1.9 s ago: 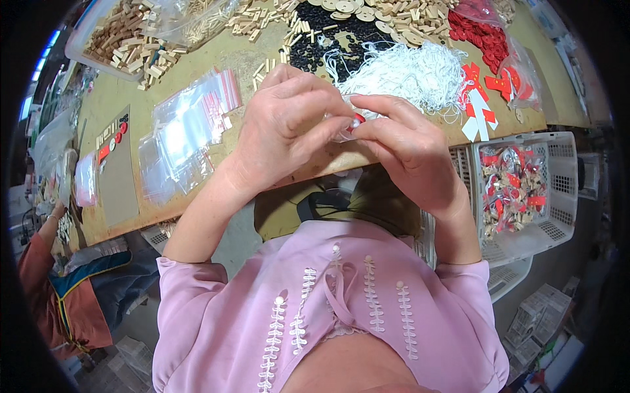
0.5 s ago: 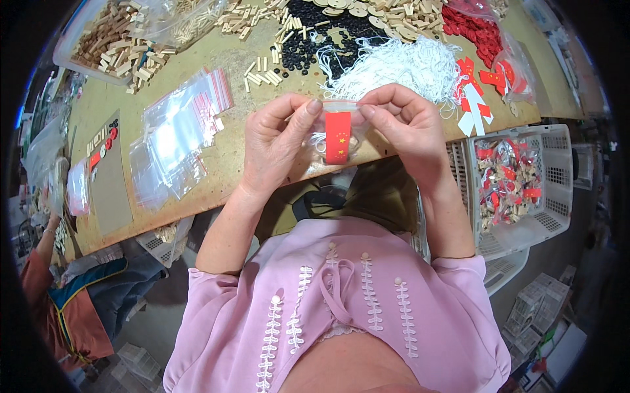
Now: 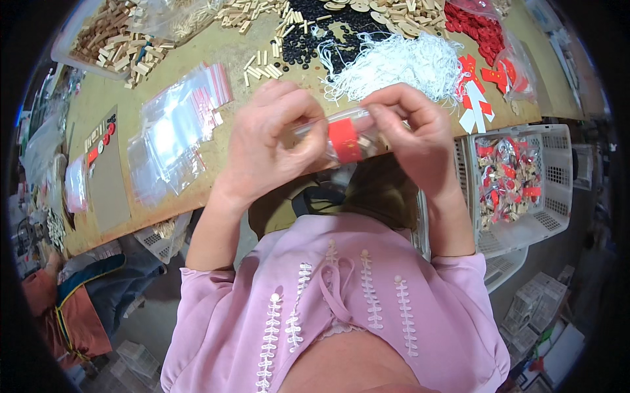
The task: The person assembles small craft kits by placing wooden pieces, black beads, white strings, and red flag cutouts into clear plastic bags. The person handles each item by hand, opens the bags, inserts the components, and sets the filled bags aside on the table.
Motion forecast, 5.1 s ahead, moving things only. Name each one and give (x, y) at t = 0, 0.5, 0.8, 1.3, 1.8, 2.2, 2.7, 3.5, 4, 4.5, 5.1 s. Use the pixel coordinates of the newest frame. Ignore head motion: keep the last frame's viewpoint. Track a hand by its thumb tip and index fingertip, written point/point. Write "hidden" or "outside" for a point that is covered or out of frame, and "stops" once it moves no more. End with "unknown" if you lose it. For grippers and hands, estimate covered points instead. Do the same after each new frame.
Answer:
filled clear kit bag with red flag: (340, 138) (353, 107) (370, 171) (375, 171) (527, 180) hidden hidden hidden hidden hidden hidden
clear zip bag: hidden hidden hidden hidden hidden (202, 124) (232, 125) (306, 135) (299, 143) (278, 159) (280, 163)
left hand: (317, 124)/(309, 123) (344, 140)/(351, 109) (322, 128)/(358, 91) (362, 169)/(364, 136) (367, 159)/(372, 150) (207, 115)/(192, 119) (218, 128)/(207, 131) (291, 139)/(289, 140) (293, 166)/(283, 164) (200, 88)/(202, 72) (160, 77)/(158, 67)
right hand: (367, 109)/(357, 106) (397, 82)/(382, 74) (384, 133)/(354, 112) (379, 168)/(368, 127) (525, 187)/(538, 172) (411, 147)/(406, 135) (299, 150)/(292, 146) (301, 137)/(309, 148) (314, 126)/(316, 134) (309, 158)/(299, 157) (313, 162)/(302, 158)

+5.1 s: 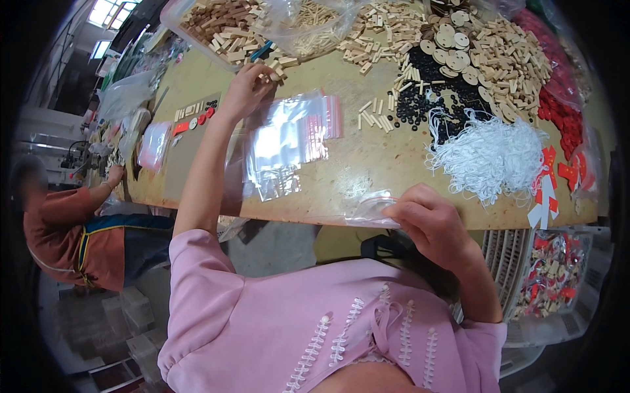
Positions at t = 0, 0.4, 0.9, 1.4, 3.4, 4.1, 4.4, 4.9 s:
clear zip bag: (370, 210) (371, 214) (378, 203) (377, 171) (411, 196) (404, 191) (399, 182) (419, 192)
small bunch of wooden blocks: (270, 76) (271, 72) (279, 61) (375, 138) (416, 199) (401, 198) (395, 193) hidden
small bunch of thin wooden dowels: (369, 115) (369, 115) (369, 115) hidden (375, 121) (370, 120) (406, 144) hidden
left hand: (270, 83)/(270, 73) (270, 76)/(270, 68) (282, 65)/(284, 61) (384, 160)/(392, 139) (364, 115)/(369, 106) (361, 122)/(357, 114) (395, 147)/(390, 141) (403, 117)/(404, 100)
right hand: (398, 219)/(391, 213) (400, 219)/(394, 212) (405, 205)/(403, 203) (398, 188)/(392, 179) (433, 212)/(432, 206) (429, 205)/(427, 200) (423, 193)/(420, 188) (438, 212)/(435, 207)

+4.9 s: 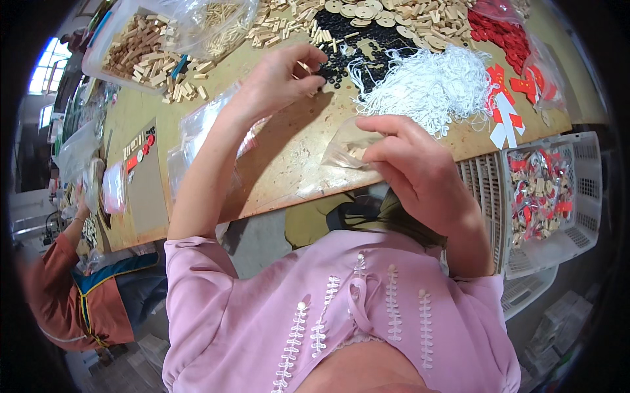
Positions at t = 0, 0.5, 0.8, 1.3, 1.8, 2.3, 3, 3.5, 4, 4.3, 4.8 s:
clear zip bag: (350, 146) (357, 149) (358, 150) (351, 152) (339, 155) (337, 156) (337, 157) (339, 146) (340, 134) (329, 98) (334, 100)
handful of black beads: hidden (342, 73) (341, 72) (323, 65) (324, 87) (325, 92) (325, 93) (322, 87) (299, 70) (296, 63) (329, 98)
left hand: (323, 80)/(321, 64) (352, 85)/(347, 60) (344, 75)/(342, 68) (316, 47)/(334, 50) (298, 67)/(341, 62) (308, 76)/(342, 69) (306, 77)/(342, 70) (303, 73)/(337, 65) (270, 52)/(315, 42) (252, 41)/(312, 29) (257, 57)/(328, 49)

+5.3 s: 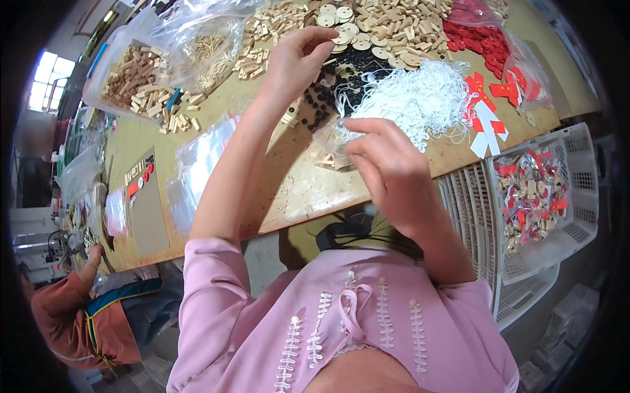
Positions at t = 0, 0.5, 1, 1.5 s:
clear zip bag: (335, 145) (374, 145) (405, 132) (407, 141)
round wooden disc: (340, 38) (327, 38) (410, 67) hidden
left hand: (332, 43)/(333, 36) (331, 40)/(319, 36) (408, 68)/(411, 62) (391, 54)/(385, 43)
right hand: (354, 159)/(355, 150) (395, 157)/(394, 150) (426, 147)/(425, 138) (422, 156)/(424, 150)

